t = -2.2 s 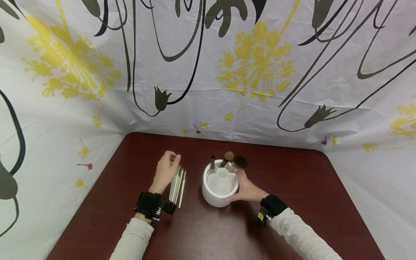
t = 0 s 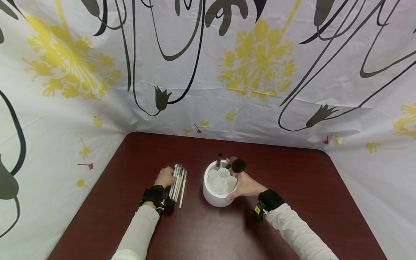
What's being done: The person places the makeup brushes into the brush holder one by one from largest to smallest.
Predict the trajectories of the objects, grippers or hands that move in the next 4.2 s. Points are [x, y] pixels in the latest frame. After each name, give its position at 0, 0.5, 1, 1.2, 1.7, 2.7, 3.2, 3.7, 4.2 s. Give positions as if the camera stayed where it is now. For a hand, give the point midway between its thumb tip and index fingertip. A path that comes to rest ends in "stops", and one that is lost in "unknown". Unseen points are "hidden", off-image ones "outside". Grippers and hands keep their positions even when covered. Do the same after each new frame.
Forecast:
thin all-white makeup brush: [173, 181] [172, 180] [172, 179] [172, 178] [176, 169] [193, 157] [204, 157] [210, 156] [212, 157]
left hand: [175, 177] [174, 176] [173, 177] [172, 175] [177, 166] [195, 153] [205, 153] [211, 155] [214, 158]

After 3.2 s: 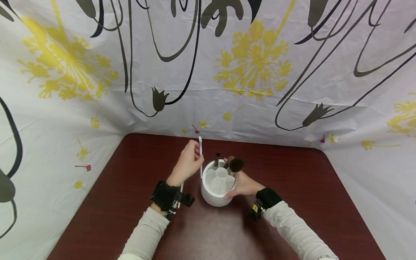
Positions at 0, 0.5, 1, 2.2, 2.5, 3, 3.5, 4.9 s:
thin all-white makeup brush: [201, 157] [207, 155] [209, 157] [207, 165] [207, 165] [206, 169] stops
left hand: [202, 153] [209, 154] [211, 158] [210, 167] [209, 168] [207, 166] [189, 156] [176, 172]

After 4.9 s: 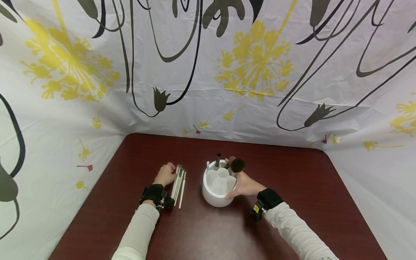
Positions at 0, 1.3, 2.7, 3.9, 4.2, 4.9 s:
cream brush with flat brown tip: [175, 183] [174, 180] [183, 168] [202, 164] [206, 163] [207, 163]
left hand: [177, 173] [177, 174] [187, 161] [204, 157] [207, 157] [209, 158]

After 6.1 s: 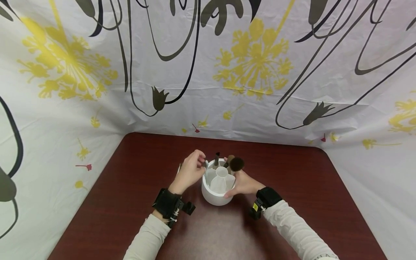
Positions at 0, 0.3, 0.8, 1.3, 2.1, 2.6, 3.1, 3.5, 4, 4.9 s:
cream brush with angled brown tip: [176, 184] [176, 184] [176, 184] [176, 184] [176, 184] [176, 184] [175, 181] [173, 182] [173, 180] [176, 175]
left hand: [205, 163] [201, 161] [190, 156] [182, 161] [179, 172] [178, 174] [177, 175] [176, 176] [176, 176] [179, 168]

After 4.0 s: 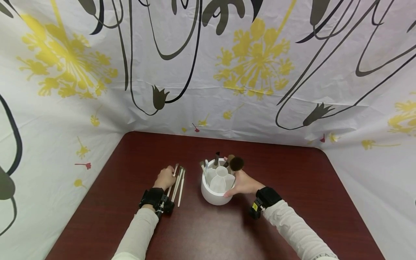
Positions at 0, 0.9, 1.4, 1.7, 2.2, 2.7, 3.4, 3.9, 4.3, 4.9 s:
cream brush with angled brown tip: [173, 180] [176, 175] [182, 169] [184, 168] [188, 165] [193, 162] [200, 161] [203, 162] [204, 165] [205, 168]
left hand: [176, 176] [179, 168] [184, 163] [186, 161] [190, 158] [195, 155] [201, 155] [203, 156] stops

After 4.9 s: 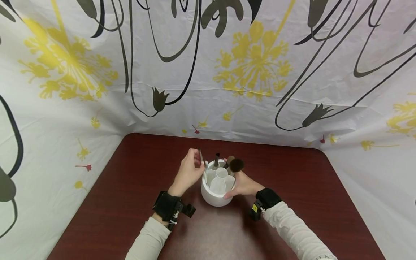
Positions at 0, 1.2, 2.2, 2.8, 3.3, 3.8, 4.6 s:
left hand: [203, 160] [189, 158] [183, 163] [184, 165] [181, 168] [179, 176] [180, 178]

